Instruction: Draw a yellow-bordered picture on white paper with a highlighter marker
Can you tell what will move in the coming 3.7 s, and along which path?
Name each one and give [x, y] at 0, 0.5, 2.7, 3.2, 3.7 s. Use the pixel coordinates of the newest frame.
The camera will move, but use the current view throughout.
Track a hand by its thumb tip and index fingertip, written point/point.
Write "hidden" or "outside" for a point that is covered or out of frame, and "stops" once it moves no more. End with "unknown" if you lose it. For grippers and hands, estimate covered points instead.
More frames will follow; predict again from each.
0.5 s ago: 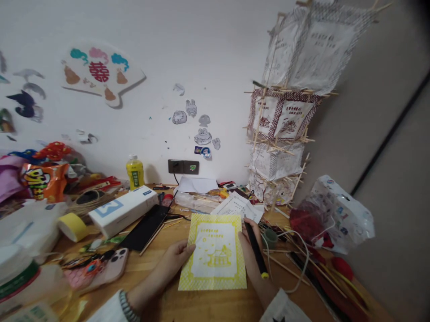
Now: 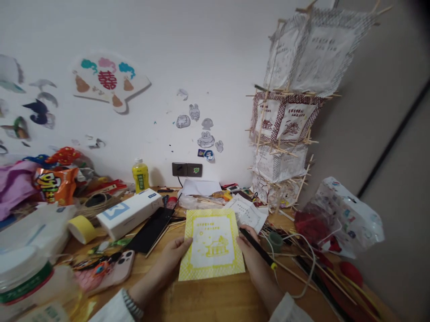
yellow-bordered drawing on paper: [212, 243] [178, 226] [198, 257] [188, 228] [231, 217]
black marker with yellow end: [258, 248] [255, 248] [241, 256] [247, 262] [246, 266]
right hand: [238, 236]/[239, 229] [236, 234]/[237, 228] [233, 242]/[233, 235] [239, 237]/[240, 227] [238, 249]/[238, 236]

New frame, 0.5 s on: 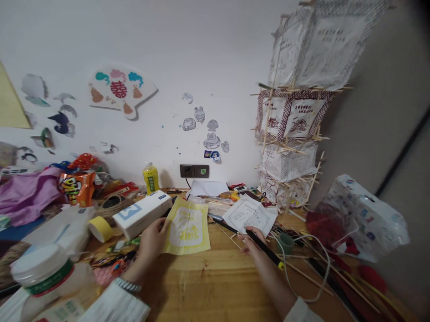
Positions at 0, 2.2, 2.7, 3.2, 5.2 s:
yellow-bordered drawing on paper: [187, 226] [208, 256] [196, 228] [239, 218] [241, 226]
black marker with yellow end: [265, 249] [250, 256] [257, 263] [255, 267] [250, 277]
left hand: [171, 220]/[168, 217] [221, 290]/[225, 281] [200, 234]/[198, 227] [250, 244]/[252, 235] [139, 219]/[132, 175]
right hand: [245, 234]/[245, 228] [242, 243]/[241, 235] [247, 238]/[249, 228] [247, 249]/[246, 236] [243, 251]/[238, 239]

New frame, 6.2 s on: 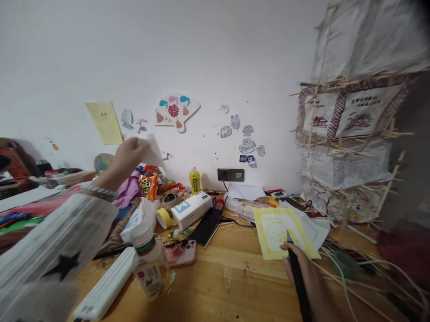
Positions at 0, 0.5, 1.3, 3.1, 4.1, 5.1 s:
black marker with yellow end: [299, 282] [306, 264] outside [311, 259] hidden [301, 265]
plain white paper sheet: hidden [259, 281] [256, 296] [266, 281] [297, 311] [286, 311]
right hand: [287, 257]/[283, 246] [288, 249]/[290, 245] [283, 303]/[273, 286] [291, 259]/[297, 257] unknown

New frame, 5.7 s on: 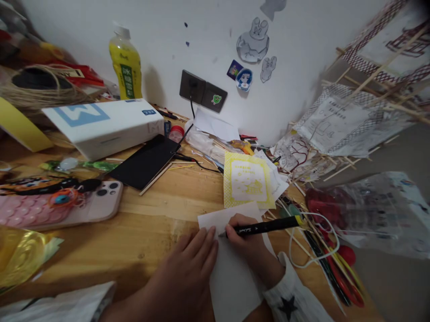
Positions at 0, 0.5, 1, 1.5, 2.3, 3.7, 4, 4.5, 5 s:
black marker with yellow end: [265, 227] [265, 227] [265, 228] [279, 219] [267, 234] [268, 234] [268, 232] [266, 231] [270, 225]
left hand: [215, 275]/[219, 245] [216, 277]/[219, 246] [216, 276]/[218, 246] [211, 274]/[220, 249] [204, 275]/[223, 247] stops
right hand: [227, 226]/[231, 238] [227, 225]/[232, 236] [227, 226]/[232, 237] [239, 214]/[241, 222] [228, 229]/[233, 243] [230, 228]/[235, 242] [229, 228]/[235, 241] [230, 229]/[235, 242] [234, 225]/[238, 236]

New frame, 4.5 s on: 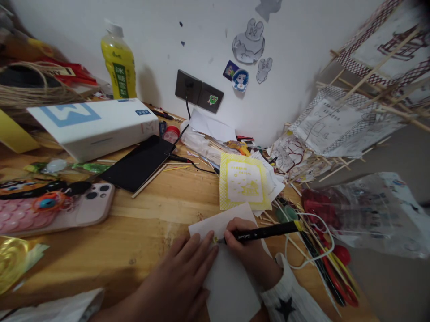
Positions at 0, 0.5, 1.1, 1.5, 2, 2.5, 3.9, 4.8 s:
black marker with yellow end: [262, 233] [266, 227] [271, 232] [264, 238] [264, 237] [264, 234] [272, 242] [266, 245]
left hand: [199, 282]/[218, 251] [199, 282]/[219, 252] [202, 288]/[218, 254] [200, 285]/[218, 251] [199, 286]/[218, 251] [201, 284]/[218, 251] [211, 290]/[220, 256] [209, 287]/[220, 255]
right hand: [225, 231]/[231, 244] [229, 227]/[233, 238] [231, 230]/[233, 239] [224, 234]/[230, 247] [225, 235]/[230, 248] [226, 235]/[231, 245] [233, 233]/[234, 230] [224, 240]/[229, 252]

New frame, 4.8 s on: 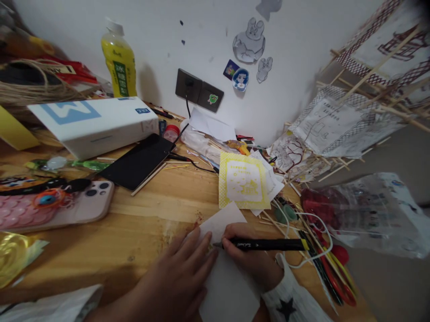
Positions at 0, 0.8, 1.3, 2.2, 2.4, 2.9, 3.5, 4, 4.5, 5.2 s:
left hand: [207, 285]/[218, 253] [214, 289]/[218, 254] stops
right hand: [223, 239]/[227, 250] [224, 237]/[228, 249] [225, 237]/[229, 249] [229, 233]/[231, 244] [229, 233]/[231, 245] [229, 233]/[232, 245] [229, 234]/[232, 246] [229, 232]/[233, 245] [230, 233]/[234, 245] [231, 231]/[234, 241]

